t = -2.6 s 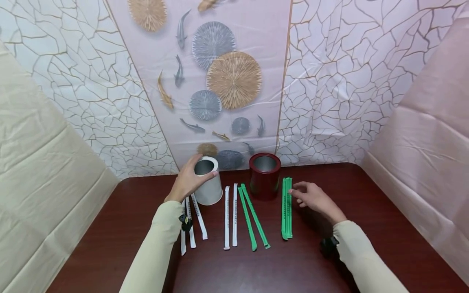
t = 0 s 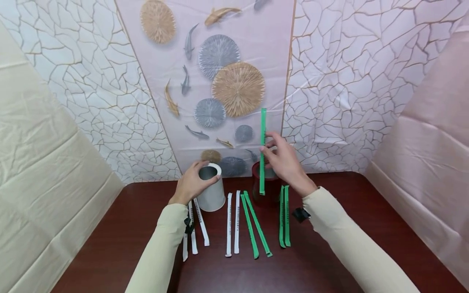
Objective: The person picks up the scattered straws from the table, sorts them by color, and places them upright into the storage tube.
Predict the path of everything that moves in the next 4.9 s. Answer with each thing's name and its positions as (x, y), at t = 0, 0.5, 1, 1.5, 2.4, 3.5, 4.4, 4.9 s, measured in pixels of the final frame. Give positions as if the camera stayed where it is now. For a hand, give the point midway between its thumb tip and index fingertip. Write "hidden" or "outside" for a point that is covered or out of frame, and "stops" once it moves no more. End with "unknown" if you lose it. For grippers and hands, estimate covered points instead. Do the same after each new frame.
green wrapped straw: (262, 151) (234, 139) (211, 138) (201, 161) (197, 168) stops
green wrapped straw: (287, 216) (287, 216) (287, 216) (287, 216) (287, 216) (290, 214) (292, 176) (250, 134)
right hand: (266, 141) (235, 134) (215, 135) (206, 164) (280, 161) (292, 208) (293, 167) (252, 129)

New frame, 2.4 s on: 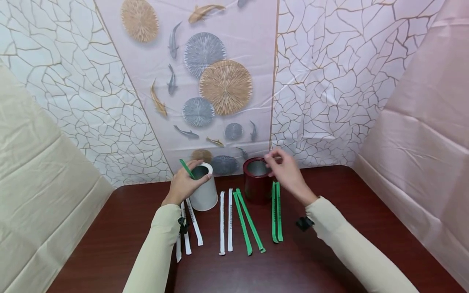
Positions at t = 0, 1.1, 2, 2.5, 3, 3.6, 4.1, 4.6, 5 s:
green wrapped straw: (279, 212) (280, 210) (282, 172) (238, 132) (199, 144) (200, 170) (194, 174) stops
right hand: (269, 158) (283, 203) (283, 164) (241, 127) (203, 138) (207, 164) (260, 152) (286, 186) (275, 202)

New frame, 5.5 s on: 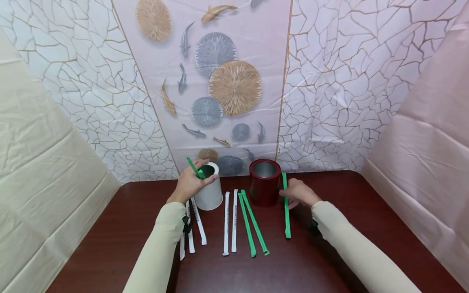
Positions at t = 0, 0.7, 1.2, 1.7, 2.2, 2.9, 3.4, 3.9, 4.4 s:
green wrapped straw: (287, 205) (262, 142) (213, 136) (203, 158) (200, 163) stops
right hand: (288, 192) (265, 136) (216, 133) (210, 158) (231, 149) (274, 167) (262, 211) (260, 220) (259, 214)

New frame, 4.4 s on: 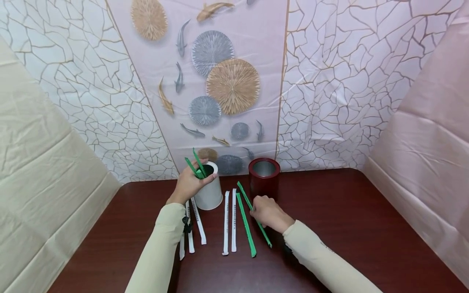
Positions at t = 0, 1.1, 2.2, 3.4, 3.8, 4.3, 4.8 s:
green wrapped straw: (254, 214) (210, 133) (209, 155) stops
green wrapped straw: (246, 225) (246, 225) (246, 225) (246, 224) (246, 216) (235, 144) (214, 145)
right hand: (258, 214) (214, 140) (236, 173) (247, 219) (248, 211) (238, 148) (216, 147)

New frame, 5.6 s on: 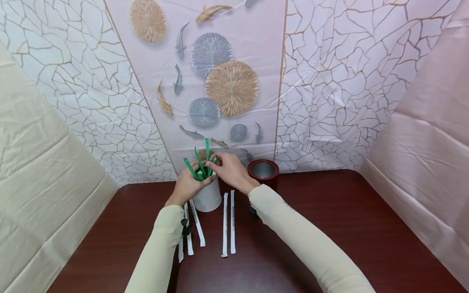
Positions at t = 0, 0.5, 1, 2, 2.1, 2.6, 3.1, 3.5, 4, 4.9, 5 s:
white wrapped straw: (181, 243) (181, 243) (181, 243) (181, 243) (181, 243) (181, 243) (181, 243) (186, 227) (183, 229) (177, 208) (177, 201)
left hand: (217, 168) (217, 168) (217, 168) (217, 169) (217, 169) (206, 168) (185, 194) (185, 216) (187, 219) (181, 194) (180, 188)
right hand: (213, 164) (216, 162) (249, 148) (256, 164) (256, 164) (257, 164) (259, 164) stops

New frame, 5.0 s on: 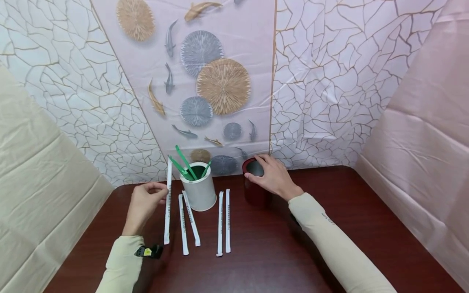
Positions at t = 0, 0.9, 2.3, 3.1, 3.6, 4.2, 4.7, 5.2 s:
white wrapped straw: (168, 202) (224, 137) (264, 168) stops
white wrapped straw: (182, 225) (182, 225) (182, 225) (181, 225) (176, 210) (170, 154) (224, 137) (240, 154)
left hand: (173, 188) (226, 135) (211, 187) (189, 217) (183, 202) (180, 153) (234, 140) (249, 156)

